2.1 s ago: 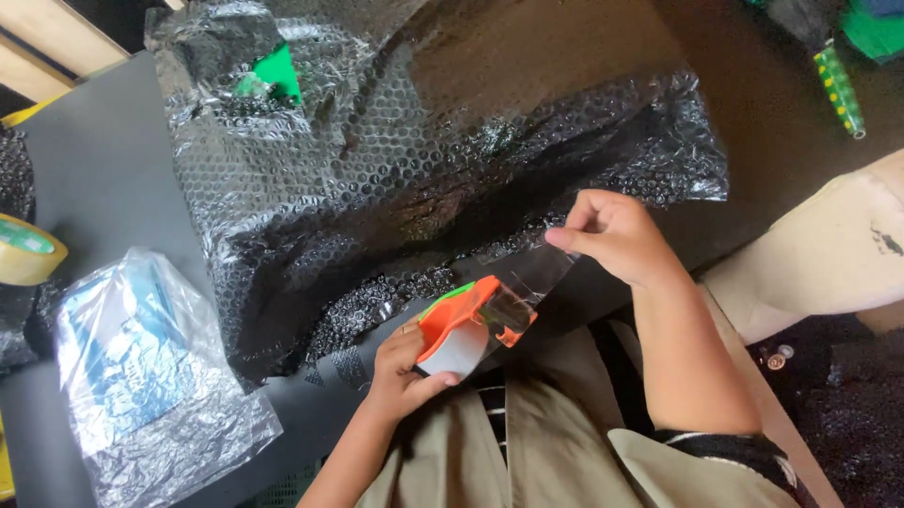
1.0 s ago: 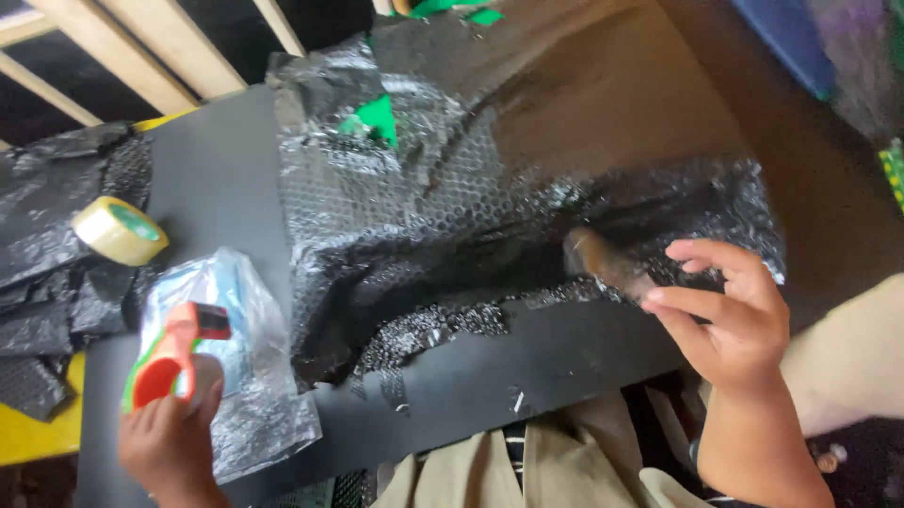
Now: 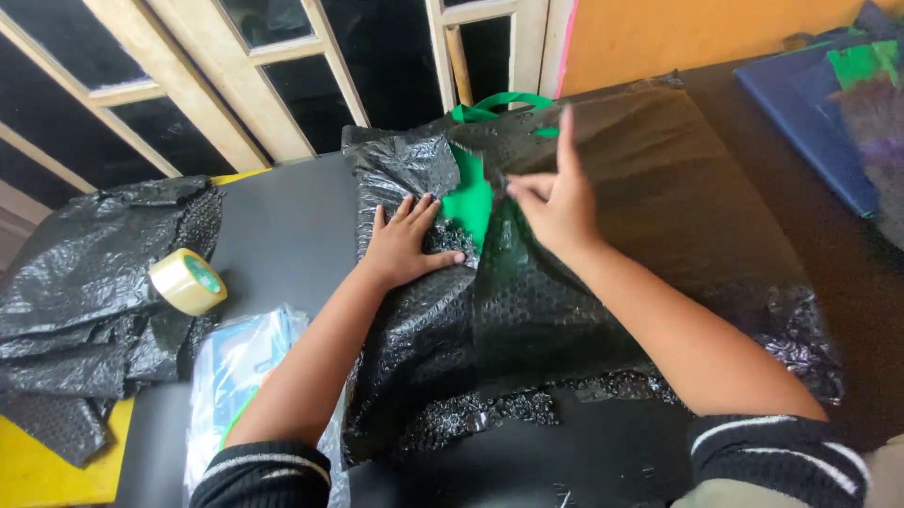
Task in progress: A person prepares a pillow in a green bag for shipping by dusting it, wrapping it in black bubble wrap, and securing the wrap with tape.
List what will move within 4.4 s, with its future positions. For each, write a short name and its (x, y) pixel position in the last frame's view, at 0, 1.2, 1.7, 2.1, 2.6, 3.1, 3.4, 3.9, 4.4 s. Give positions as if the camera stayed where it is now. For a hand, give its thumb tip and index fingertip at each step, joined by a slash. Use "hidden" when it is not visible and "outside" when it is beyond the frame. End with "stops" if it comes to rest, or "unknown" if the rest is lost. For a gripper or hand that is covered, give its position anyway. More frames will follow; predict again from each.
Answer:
pillow in green bag wrapped in black bubble wrap: (579, 254) (574, 234) (567, 248) (567, 252) (555, 252) (550, 249) (549, 245) stops
strip of clear tape: (566, 110) (474, 158) (458, 164) (431, 187) (418, 188) (403, 204) (415, 201) (401, 195) (411, 196)
left hand: (465, 260)/(440, 203) (430, 175)/(417, 175) (443, 259)/(448, 241) (434, 260)/(444, 249) (427, 259)/(439, 252) stops
right hand: (515, 190)/(571, 112) (462, 244)/(481, 167) (458, 245)/(464, 170) (449, 234)/(436, 182) (428, 169)/(425, 174) (405, 174)/(408, 196) (411, 188)/(408, 190) (427, 205)/(395, 181) (450, 204)/(433, 195)

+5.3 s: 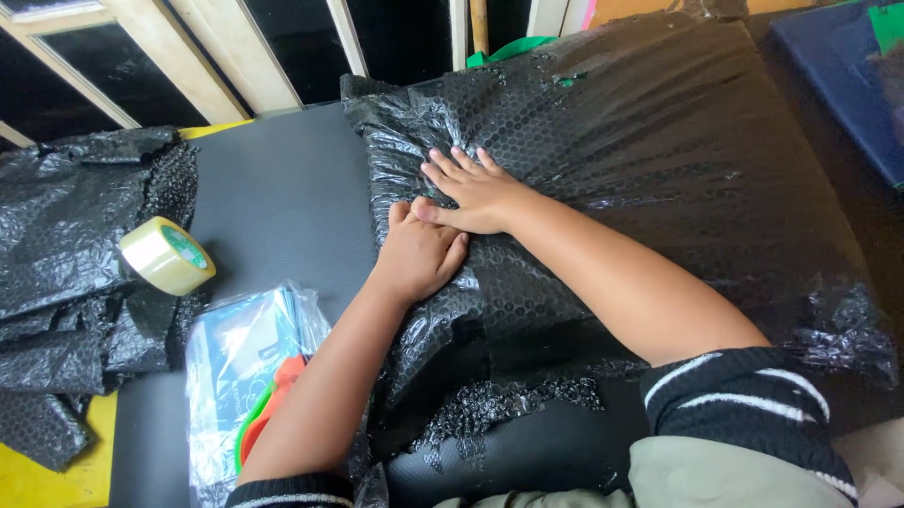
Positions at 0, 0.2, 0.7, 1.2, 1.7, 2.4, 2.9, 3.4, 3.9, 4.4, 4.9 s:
pillow in green bag wrapped in black bubble wrap: (600, 212) (600, 212) (600, 212) (600, 212) (600, 212) (600, 212) (600, 212) (643, 213) (673, 207) (645, 230) (594, 263)
left hand: (464, 238)/(453, 243) (467, 238)/(453, 245) (493, 250)/(494, 204) (490, 239)/(466, 180) (440, 369)/(416, 290) (498, 355)/(495, 313) (497, 337)/(487, 321) (486, 323)/(464, 291) (503, 271)/(469, 230) (503, 355)/(473, 328) outside/(707, 487)
right hand: (412, 213)/(426, 168) (411, 208)/(424, 170) (499, 123)/(467, 80) (484, 237)/(488, 192) (764, 321)/(751, 318) (681, 336)/(666, 316) (679, 346)/(685, 299) (731, 241)/(798, 192) (843, 312)/(869, 262) (777, 327)/(774, 282) (816, 200)/(845, 159)

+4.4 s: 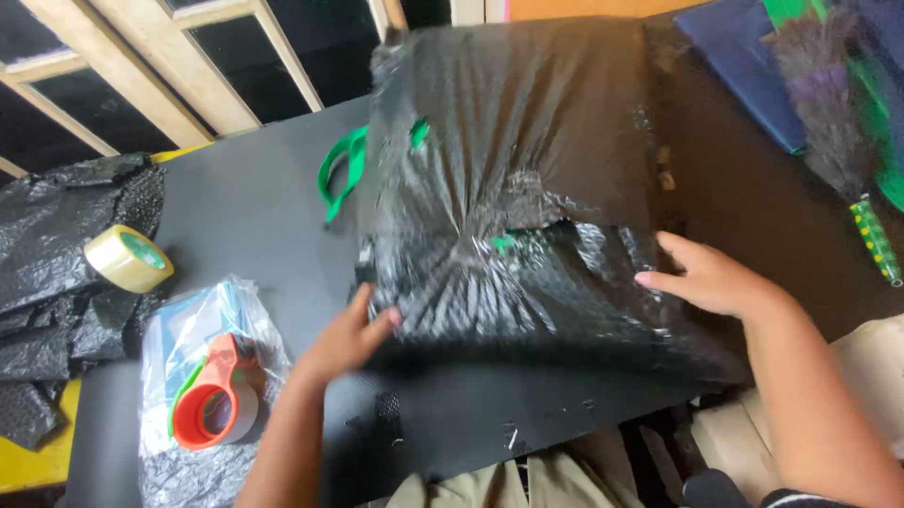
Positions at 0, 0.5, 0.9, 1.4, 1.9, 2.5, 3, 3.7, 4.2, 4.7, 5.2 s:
pillow in green bag wrapped in black bubble wrap: (520, 198) (501, 239) (509, 237) (472, 199) (457, 179) (458, 173) (464, 176) (468, 178) (464, 202) stops
orange tape dispenser: (216, 395) (216, 395) (216, 395) (216, 395) (216, 395) (216, 395) (216, 395) (216, 395) (216, 395) (195, 390) (506, 401)
left hand: (397, 314)/(382, 298) (511, 472)/(546, 405) (303, 199)/(272, 161) (325, 330)/(287, 297) (327, 296)/(290, 289) (366, 306)/(346, 251) (413, 313)/(425, 296) (408, 319)/(423, 284) (353, 335)/(331, 301) (215, 409)/(165, 399) (505, 434)/(489, 363)
right hand: (643, 275)/(650, 239) (668, 159)/(686, 120) (587, 436)/(660, 363) (674, 252)/(672, 196) (641, 203)/(650, 169) (621, 229)/(608, 183) (563, 265)/(561, 264) (489, 167)/(518, 118) (533, 234)/(545, 166) (693, 372)/(675, 335) (547, 393)/(552, 353)

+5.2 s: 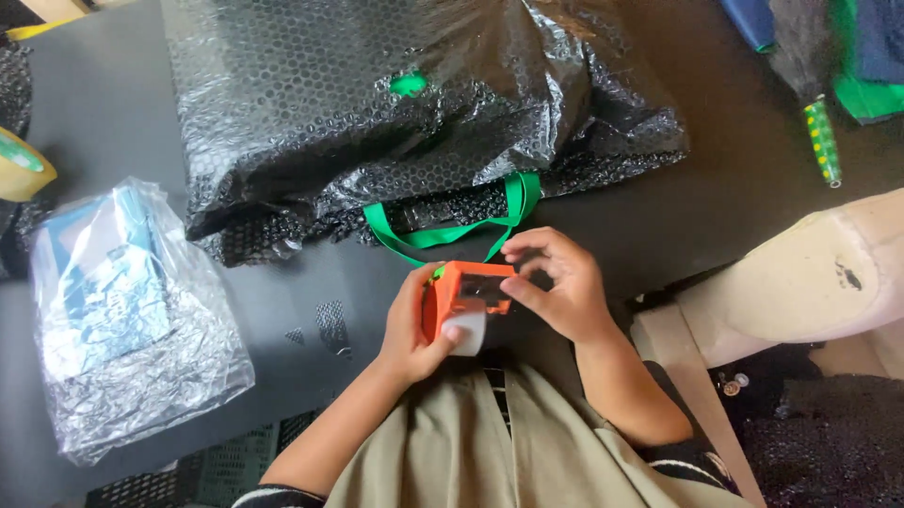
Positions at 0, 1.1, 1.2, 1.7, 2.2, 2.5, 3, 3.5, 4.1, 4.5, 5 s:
orange tape dispenser: (460, 303) (472, 281) (474, 280) (477, 288) (477, 298) (476, 298) (475, 297) (477, 300) (480, 295) (482, 296) (483, 288)
short piece of clear tape: hidden hidden hidden (522, 279) (544, 245) (528, 246) (522, 250) (693, 295) (692, 276) (692, 261) (692, 261)
left hand: (457, 329)/(442, 262) (474, 339)/(460, 328) (473, 337)/(461, 325) (474, 355)/(439, 337) (466, 357)/(433, 342) (462, 350)/(431, 343) (454, 349)/(426, 340) (458, 349)/(426, 340) (461, 347)/(440, 338) (478, 353)/(462, 342) (489, 347)/(451, 340)
right hand: (501, 287)/(508, 247) (516, 247)/(527, 253) (524, 253)/(534, 259) (529, 284)/(550, 293) (544, 229)/(565, 229) (515, 229)/(534, 232) (530, 249)/(551, 251) (688, 282)/(692, 285) (665, 262)/(703, 238) (524, 273)/(545, 253) (535, 292)/(554, 295)

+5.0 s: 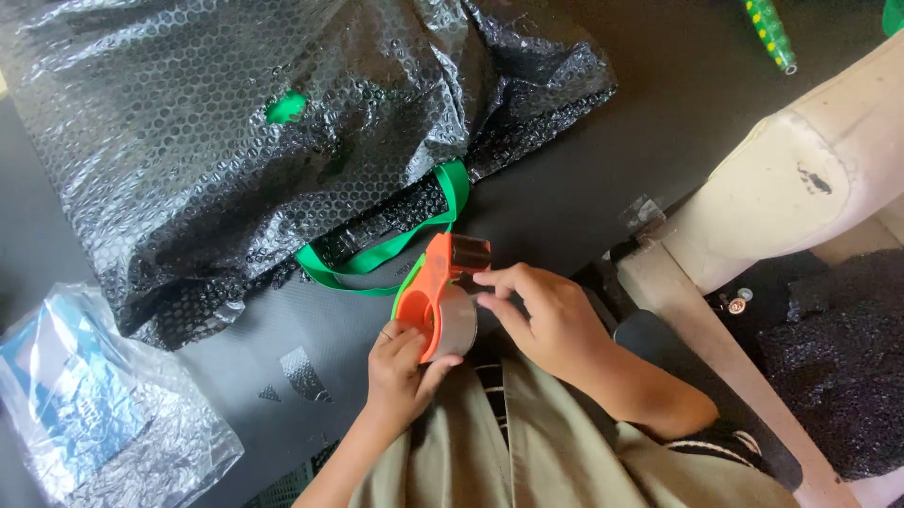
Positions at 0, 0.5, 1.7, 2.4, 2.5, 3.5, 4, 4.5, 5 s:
orange tape dispenser: (441, 299) (451, 314) (448, 317) (452, 315) (451, 315) (452, 316) (458, 323) stops
short piece of clear tape: hidden (513, 316) (515, 253) (605, 261) (603, 263) (603, 249) stops
short piece of clear tape: hidden hidden hidden hidden hidden hidden (526, 328) (501, 268) (494, 267)
left hand: (461, 359)/(422, 361) (455, 378)/(414, 369) (434, 371)/(411, 367) (441, 369)/(422, 366) (443, 369)/(424, 369) (465, 378)/(427, 372) (461, 383)/(423, 375) (453, 381)/(423, 377) (452, 381)/(431, 375)
right hand: (485, 298)/(505, 297) (534, 310)/(575, 308) (513, 253)/(538, 246) (600, 258)/(612, 246) (599, 258)/(613, 245) (487, 326)/(495, 309) (553, 312)/(599, 315) (487, 256)/(519, 245) (480, 266)/(515, 258)

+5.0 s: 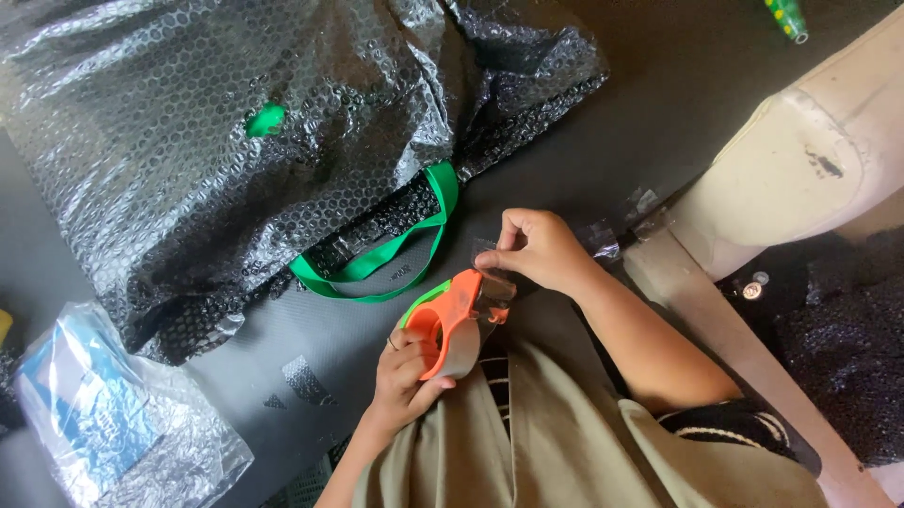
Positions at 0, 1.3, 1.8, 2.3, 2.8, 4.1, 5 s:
orange tape dispenser: (452, 323) (443, 325) (445, 321) (444, 315) (442, 319) (420, 334) (415, 333)
short piece of clear tape: (490, 262) (542, 270) (550, 275) stops
strip of clear tape: hidden hidden hidden hidden hidden (510, 316) (477, 262)
left hand: (449, 381)/(430, 374) (432, 383)/(421, 380) (430, 379)/(418, 378) (426, 374)/(425, 369) (449, 377)/(422, 375) (418, 393)/(379, 389) (400, 397)/(385, 387)
right hand: (477, 262)/(511, 253) (539, 265)/(557, 256) (546, 281)/(559, 273) (533, 267)/(545, 243) (477, 292)/(484, 291) (561, 285)/(601, 285) (478, 243)/(509, 233)

